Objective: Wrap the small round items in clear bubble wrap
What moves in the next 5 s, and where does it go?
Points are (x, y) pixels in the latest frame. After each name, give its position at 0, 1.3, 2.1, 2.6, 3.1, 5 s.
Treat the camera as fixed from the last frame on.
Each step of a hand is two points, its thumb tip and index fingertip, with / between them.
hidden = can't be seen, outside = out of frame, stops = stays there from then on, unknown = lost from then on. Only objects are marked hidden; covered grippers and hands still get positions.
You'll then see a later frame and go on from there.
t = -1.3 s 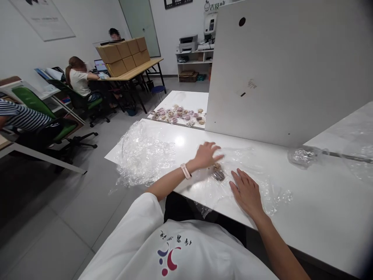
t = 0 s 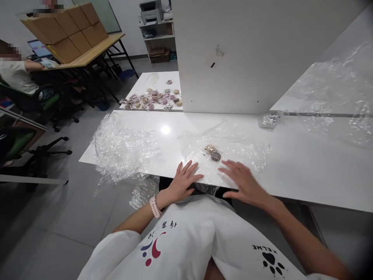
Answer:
clear bubble wrap sheet: (221, 154) (224, 149) (218, 155) (218, 154) (217, 147) (309, 108)
brown and gold round packets: (213, 152) (210, 149) (213, 158) (216, 156) (217, 148) (308, 108)
left hand: (194, 188)/(201, 178) (164, 110)/(162, 105) (196, 142)/(199, 143) (204, 161)/(211, 152) (202, 144)/(207, 140) (204, 159)/(208, 155)
right hand: (223, 189)/(219, 170) (211, 160)/(209, 146) (215, 151)/(219, 156) (221, 163)/(220, 154) (230, 147)/(230, 143) (303, 118)/(314, 116)

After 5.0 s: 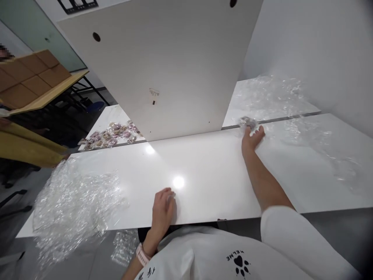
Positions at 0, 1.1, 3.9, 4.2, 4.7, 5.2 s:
clear bubble wrap sheet: (248, 124) (287, 158) stops
brown and gold round packets: (248, 124) (287, 157) stops
clear bubble wrap sheet: hidden hidden (196, 185) (198, 176) (204, 179) (206, 180)
left hand: (169, 195)/(172, 190) (141, 131)/(142, 131) (166, 162)/(163, 156) (152, 143)/(148, 134) (213, 200)/(225, 195) (186, 225)/(193, 219)
right hand: (248, 132)/(256, 128) (236, 147)/(237, 143) (219, 156)/(215, 152) (229, 141)/(228, 135) (239, 199)/(232, 186) (216, 219)/(210, 218)

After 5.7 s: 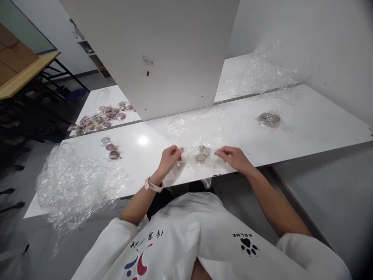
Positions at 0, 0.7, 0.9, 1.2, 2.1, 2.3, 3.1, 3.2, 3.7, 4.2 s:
clear bubble wrap sheet: (199, 140) (204, 134) (206, 139) (205, 139) (201, 140) (202, 139) (204, 129) (203, 128) (216, 147) (221, 91)
gold and gray round packets: (203, 154) (206, 149) (207, 150) (206, 149) (201, 141) (202, 139) (201, 127) (202, 127) (216, 145) (220, 92)
left hand: (184, 149)/(181, 155) (198, 150)/(198, 145) (198, 143)/(196, 141) (193, 153)/(200, 148) (191, 145)/(196, 143) (193, 136)/(192, 140) (198, 125)/(201, 120) (199, 126)/(203, 122) (208, 140)/(207, 139) (201, 141)/(202, 139)
right hand: (216, 152)/(219, 158) (217, 151)/(213, 150) (218, 145)/(218, 149) (219, 155)/(217, 147) (212, 147)/(209, 142) (212, 140)/(211, 138) (216, 135)/(219, 133) (219, 135)/(219, 134) (222, 141)/(223, 134) (224, 80)/(224, 85)

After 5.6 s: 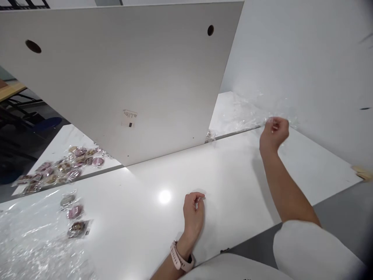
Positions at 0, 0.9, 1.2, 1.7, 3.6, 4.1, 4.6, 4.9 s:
clear bubble wrap sheet: (274, 115) (199, 230) (210, 241) (204, 248) (206, 221) (216, 214) (211, 217) (204, 225)
pink and brown round packets: (77, 221) (77, 221) (77, 221) (77, 221) hidden hidden outside outside
left hand: (199, 202)/(203, 197) (186, 216)/(168, 194) (213, 261)/(192, 214) (151, 182)/(147, 185) unknown
right hand: (267, 124)/(265, 122) (214, 189)/(223, 175) (211, 192)/(215, 194) (241, 229)/(249, 230) (212, 213)/(214, 197) (218, 198)/(216, 184) (235, 254)/(230, 248) (232, 225)/(231, 225)

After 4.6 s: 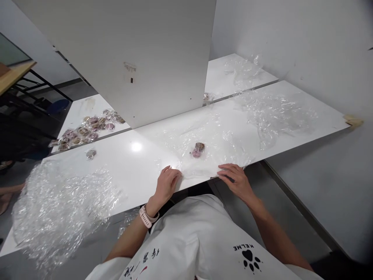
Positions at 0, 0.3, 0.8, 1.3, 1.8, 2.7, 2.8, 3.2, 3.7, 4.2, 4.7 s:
clear bubble wrap sheet: (201, 146) (194, 146) (193, 144) (193, 145) (190, 141) (199, 139) (206, 144) (229, 119) (209, 91) stops
pink and brown round packets: (198, 149) (198, 149) (191, 150) (190, 147) (189, 141) (198, 138) (204, 143) (228, 117) (209, 89) (209, 93) (209, 93)
clear bubble wrap sheet: hidden hidden hidden hidden hidden hidden hidden hidden hidden (268, 107) (191, 112)
left hand: (178, 176)/(181, 177) (165, 155)/(165, 156) (191, 159)/(192, 148) (183, 144)/(182, 139) (176, 140)/(177, 142) (196, 139)/(198, 135) (201, 144)/(204, 143) (197, 142)/(196, 142) (197, 143)/(198, 142) (197, 146)/(199, 145) (173, 136)/(186, 140)
right hand: (220, 176)/(218, 175) (218, 154)/(218, 157) (199, 148)/(197, 141) (200, 141)/(201, 140) (202, 138)/(202, 141) (206, 136)/(201, 137) (205, 144)/(205, 140) (226, 114)/(227, 116) (206, 93)/(211, 89) (307, 73)/(303, 74) (184, 161)/(194, 161)

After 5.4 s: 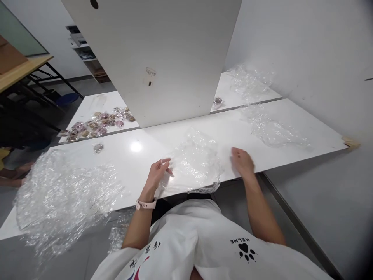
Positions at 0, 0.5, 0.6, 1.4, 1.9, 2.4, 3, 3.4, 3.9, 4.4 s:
clear bubble wrap sheet: (194, 162) (200, 164) (201, 161) (193, 159) (193, 159) (194, 155) (199, 158) (197, 157) (200, 153) (201, 150)
pink and gold round packets: hidden hidden hidden hidden (123, 112) (120, 110) (194, 167) (193, 171) (193, 164) (194, 157)
left hand: (172, 161)/(172, 159) (157, 157)/(149, 147) (169, 157)/(165, 143) (134, 119)/(122, 114) (129, 116)/(131, 114) (126, 108)/(123, 101) (192, 189)/(195, 177) (186, 182)/(184, 185) (186, 156)/(187, 157) (188, 155)/(188, 154)
right hand: (230, 150)/(230, 153) (240, 151)/(244, 147) (242, 148)/(245, 140) (196, 153)/(194, 147) (196, 153)/(194, 146) (196, 151)/(194, 144) (214, 181)/(213, 176) (212, 185)/(206, 185) (203, 158)/(200, 153) (199, 154)/(198, 155)

